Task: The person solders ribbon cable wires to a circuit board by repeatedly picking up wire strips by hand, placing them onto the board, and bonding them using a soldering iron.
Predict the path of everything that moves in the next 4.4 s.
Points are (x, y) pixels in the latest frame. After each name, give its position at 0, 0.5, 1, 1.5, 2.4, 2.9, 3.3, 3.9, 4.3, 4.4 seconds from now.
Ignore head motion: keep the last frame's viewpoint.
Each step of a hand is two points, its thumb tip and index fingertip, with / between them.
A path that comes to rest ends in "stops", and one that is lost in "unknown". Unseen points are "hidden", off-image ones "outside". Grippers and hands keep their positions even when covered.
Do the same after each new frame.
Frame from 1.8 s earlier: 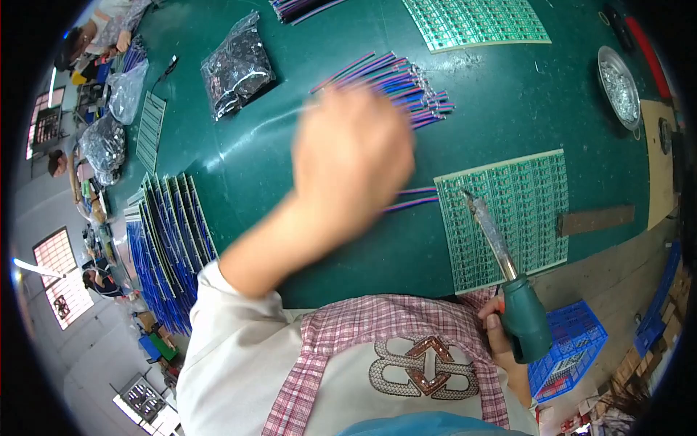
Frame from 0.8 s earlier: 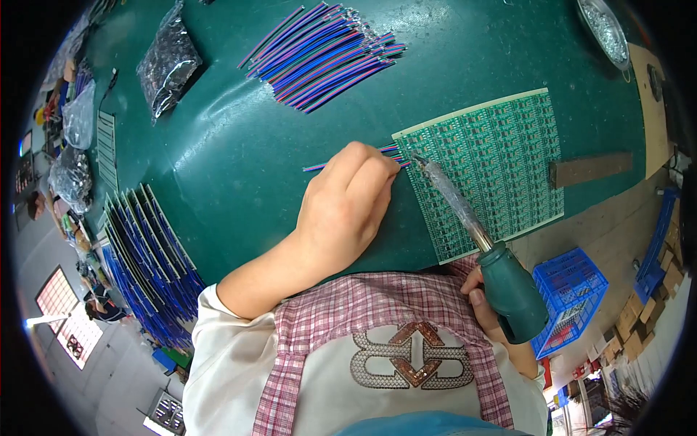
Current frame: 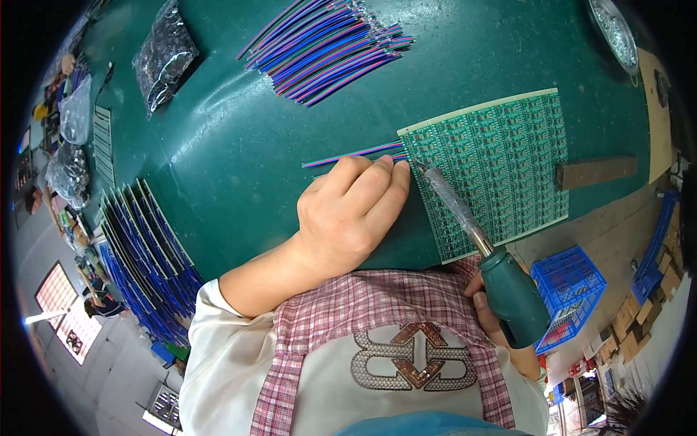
ribbon wire strip: hidden hidden hidden hidden hidden (321, 177) (399, 165) stops
ribbon wire strip: hidden hidden hidden hidden hidden hidden hidden (362, 53) (358, 53) (395, 125)
left hand: (390, 186)/(402, 167) (384, 182)/(402, 164) (388, 181)/(402, 165) (387, 177)/(402, 163) (391, 180)/(400, 169) (389, 187)/(403, 164) (367, 63)/(364, 58) (348, 57)/(346, 46) (352, 78)/(355, 62) (369, 141)/(378, 127)
right hand: (462, 298)/(470, 279) (468, 289)/(474, 287) (463, 300)/(473, 278) (463, 303)/(472, 280) (463, 301)/(472, 281) (465, 290)/(474, 272) (472, 289)/(480, 274) (472, 286)/(479, 268) (470, 288)/(478, 268) (471, 292)/(478, 273)

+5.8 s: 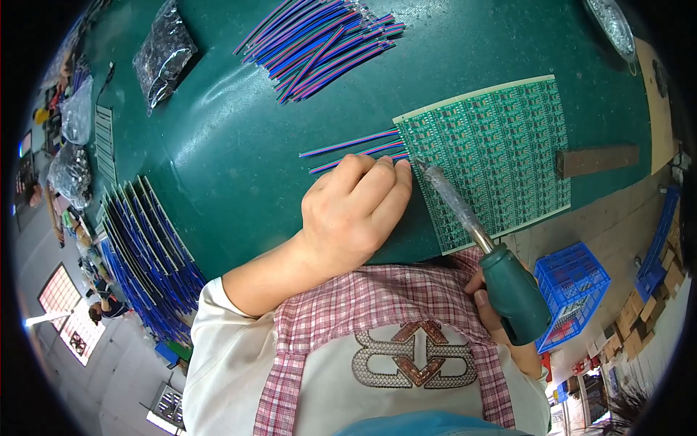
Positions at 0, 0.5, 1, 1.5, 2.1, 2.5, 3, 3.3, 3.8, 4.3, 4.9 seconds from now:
left hand: (388, 185)/(403, 163) (388, 183)/(403, 165) (390, 183)/(403, 164) (389, 187)/(404, 165) (393, 182)/(402, 170) (349, 61)/(339, 54) (347, 105)/(349, 101) (390, 185)/(404, 176) (394, 189)/(408, 172) (395, 191)/(408, 173) (394, 195)/(408, 172)
right hand: (465, 295)/(471, 277) (464, 296)/(471, 277) (470, 293)/(477, 283) (466, 298)/(475, 280) (470, 291)/(478, 277) (476, 288)/(478, 282) (470, 292)/(487, 264) (468, 293)/(478, 275) (468, 296)/(474, 281) (474, 293)/(477, 287) (473, 298)/(478, 287)

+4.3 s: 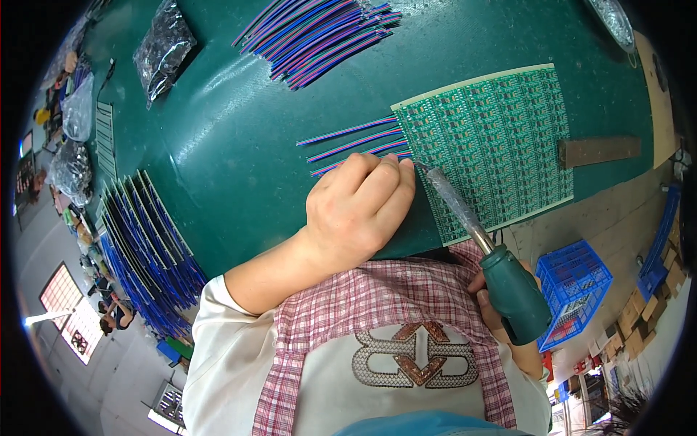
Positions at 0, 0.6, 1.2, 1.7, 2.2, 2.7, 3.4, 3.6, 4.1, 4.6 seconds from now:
green soldering gun: (503, 270) (502, 274) (514, 274) (516, 261) (519, 262) (511, 272) (504, 272) (509, 274) stops
left hand: (394, 182)/(407, 163) (393, 186)/(407, 162) (394, 181)/(406, 164) (388, 158)/(392, 142) (342, 40)/(338, 31) (393, 183)/(407, 174) (396, 190)/(412, 171) stops
right hand: (476, 287)/(478, 281) (474, 293)/(479, 282) (474, 291)/(480, 282) (479, 280)/(485, 269) (478, 284)/(488, 265) (476, 291)/(481, 276) (479, 288)/(480, 283) (467, 302)/(473, 280) (469, 298)/(479, 278) (469, 299)/(480, 277)

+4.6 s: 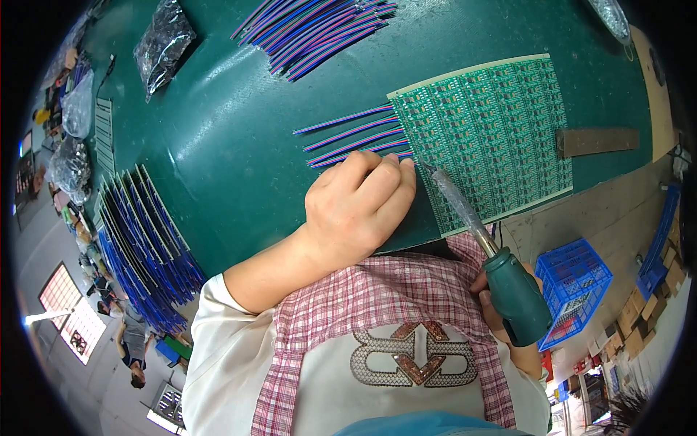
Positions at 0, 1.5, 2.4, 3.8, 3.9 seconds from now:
right hand: (468, 295)/(479, 272) (475, 291)/(479, 279) (644, 139)/(648, 121) (476, 287)/(486, 266) (477, 289)/(486, 268)

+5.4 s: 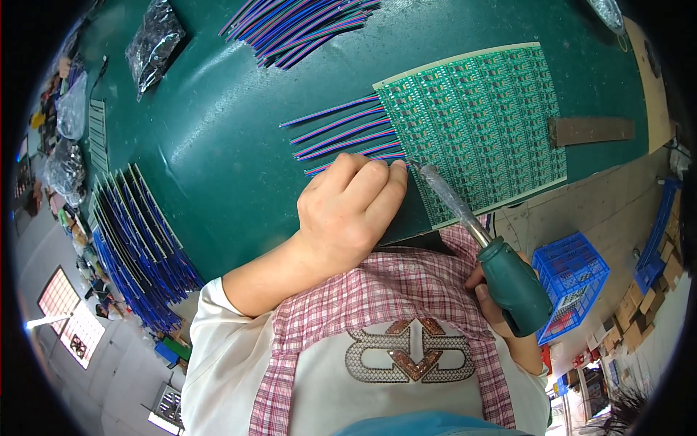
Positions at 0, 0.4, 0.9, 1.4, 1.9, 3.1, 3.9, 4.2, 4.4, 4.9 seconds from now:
right hand: (470, 291)/(477, 273) (477, 284)/(476, 278) (474, 285)/(475, 280) (473, 290)/(475, 281) (477, 289)/(477, 284) (473, 280)/(488, 257) (467, 295)/(473, 280) stops

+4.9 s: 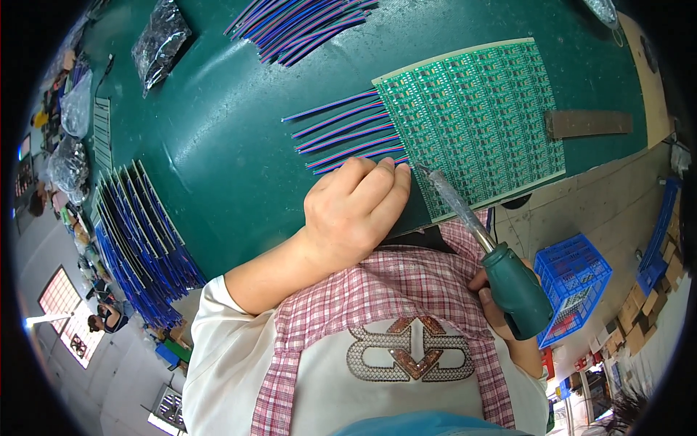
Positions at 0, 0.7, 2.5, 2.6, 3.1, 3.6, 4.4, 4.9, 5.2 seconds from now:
green soldering gun: (505, 268) (503, 271) (502, 267) (518, 266) hidden (640, 163) (515, 250) (504, 267) (500, 265)
left hand: (390, 186)/(405, 167) (389, 192)/(404, 168) (391, 192)/(406, 166) (392, 192)/(408, 166) (385, 193)/(402, 168) (351, 60)/(346, 41) (392, 185)/(404, 177) (391, 192)/(407, 176) (392, 194)/(407, 176)
right hand: (473, 295)/(474, 278) (478, 287)/(479, 282) (478, 284)/(481, 274) (484, 286)/(487, 269) (638, 104)/(639, 97) (595, 180)/(608, 154) (479, 276)/(486, 259) (478, 286)/(480, 281) (480, 285)/(481, 281)

